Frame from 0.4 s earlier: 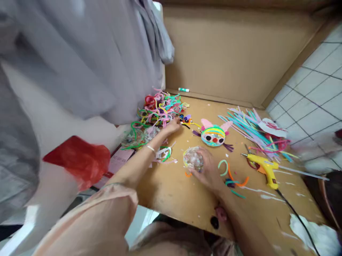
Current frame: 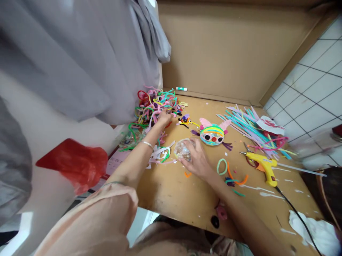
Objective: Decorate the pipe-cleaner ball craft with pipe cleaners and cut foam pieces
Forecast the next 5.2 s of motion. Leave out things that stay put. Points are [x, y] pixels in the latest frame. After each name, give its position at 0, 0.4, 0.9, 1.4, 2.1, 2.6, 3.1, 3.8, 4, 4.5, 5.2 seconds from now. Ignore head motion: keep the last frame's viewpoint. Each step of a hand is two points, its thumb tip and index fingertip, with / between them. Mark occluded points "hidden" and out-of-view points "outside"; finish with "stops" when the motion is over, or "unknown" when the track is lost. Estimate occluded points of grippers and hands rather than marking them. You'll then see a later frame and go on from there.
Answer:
clear plastic ball shell: [183, 150] [177, 150] [177, 146] stops
pipe-cleaner ball craft with face and pink ears: [212, 135] [212, 135] [212, 135] [212, 135] [216, 135] [218, 135] [221, 138] [230, 118] [221, 122] [215, 133] [215, 134]
left hand: [175, 116]/[173, 111] [191, 125]/[192, 123] [203, 150]/[202, 144] [206, 157]/[209, 154] [206, 152]/[200, 136] [207, 148]/[205, 139] [208, 148]/[210, 139] [201, 142]/[200, 125] [200, 143]/[200, 128] [207, 148]/[205, 133] [209, 148]/[205, 132]
right hand: [181, 158]/[182, 143] [180, 154]/[180, 145] [223, 151]/[218, 151] [220, 151]/[216, 152] unknown

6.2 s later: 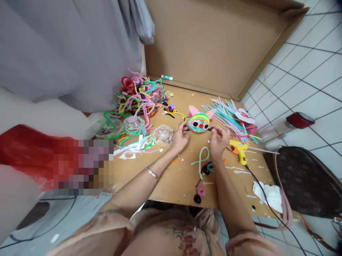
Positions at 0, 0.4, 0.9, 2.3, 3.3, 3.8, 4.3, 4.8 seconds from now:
mint green pipe cleaner: [202, 157] [200, 161] [201, 161] [191, 122] [185, 158] [191, 138] [199, 134] [208, 136]
left hand: [187, 135]/[188, 122] [189, 135]/[194, 133] [187, 142]/[192, 142] [175, 130]/[178, 129] [190, 139]/[190, 141] [191, 139]/[190, 142] [186, 135]/[184, 140] [189, 134]/[183, 145]
right hand: [214, 130]/[212, 127] [203, 152]/[197, 149] [205, 153]/[198, 151] [213, 133]/[214, 133] [194, 138]/[193, 139] [208, 133]/[209, 137] [221, 130]/[221, 138] [234, 132]/[232, 140]

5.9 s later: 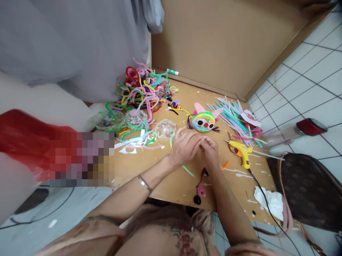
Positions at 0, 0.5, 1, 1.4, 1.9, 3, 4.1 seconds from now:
mint green pipe cleaner: [186, 169] [188, 166] [186, 168] [186, 168] [208, 134] [189, 166] [196, 134]
left hand: [200, 142]/[203, 140] [196, 138]/[195, 140] [196, 138]/[195, 139] [196, 138]/[195, 141] [195, 137]/[195, 140] [198, 138]/[199, 138] [193, 119]/[195, 121]
right hand: [200, 138]/[199, 143] [203, 137]/[199, 139] [200, 138]/[199, 139] [206, 136]/[206, 138] [230, 132]/[231, 135] [200, 137]/[200, 139] [206, 121]/[205, 117]

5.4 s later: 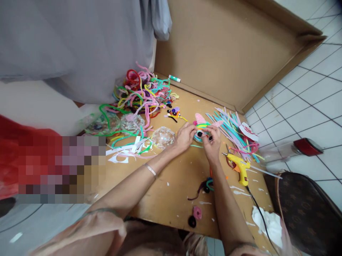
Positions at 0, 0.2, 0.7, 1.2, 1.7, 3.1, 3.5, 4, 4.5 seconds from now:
mint green pipe cleaner: [196, 146] [196, 146] [196, 145] [195, 143] [193, 148] [192, 150] stops

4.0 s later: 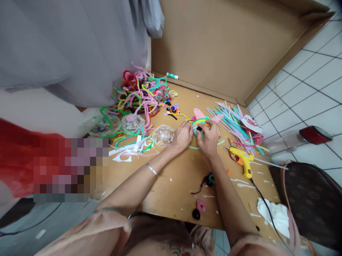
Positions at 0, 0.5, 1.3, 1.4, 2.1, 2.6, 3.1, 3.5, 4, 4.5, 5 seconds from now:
mint green pipe cleaner: [193, 148] [193, 146] [193, 146] [193, 145] [194, 146] [196, 146] [199, 142] [193, 143] [196, 144] [196, 146] [187, 150]
left hand: [191, 129]/[193, 130] [191, 128]/[193, 130] [191, 128]/[194, 129] [191, 128]/[194, 129] [191, 128]/[193, 130] [195, 130]/[196, 132] [196, 131]/[196, 134] [200, 127]/[195, 131] [203, 125]/[194, 129] [202, 126]/[196, 130] [195, 130]/[193, 131]
right hand: [198, 131]/[197, 126] [198, 131]/[197, 127] [198, 131]/[198, 126] [198, 131]/[198, 125] [198, 130]/[199, 123] [201, 129]/[199, 128] [206, 129]/[205, 131] [207, 126]/[202, 127] [208, 122]/[213, 126] [217, 122]/[220, 121] [203, 127]/[198, 128]

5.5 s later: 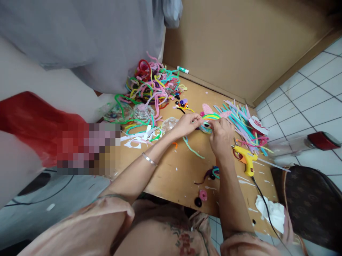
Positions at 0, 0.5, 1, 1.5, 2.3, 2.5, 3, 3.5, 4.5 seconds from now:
mint green pipe cleaner: [189, 146] [188, 145] [190, 148] [201, 145] [196, 141] [190, 144] [187, 145] [191, 146] [195, 148]
left hand: [203, 122]/[200, 126] [203, 121]/[200, 125] [206, 126]/[203, 130] [209, 128]/[211, 128] [208, 124]/[208, 122] [207, 125]/[207, 121] [203, 120]/[203, 118] [208, 124]/[205, 122] [205, 127]/[204, 129]
right hand: [213, 125]/[208, 124] [219, 126]/[213, 124] [207, 130]/[205, 131] [214, 123]/[216, 124] [203, 127]/[206, 118] [205, 126]/[204, 122] [209, 125]/[204, 125] [208, 125]/[205, 126] [212, 124]/[211, 126]

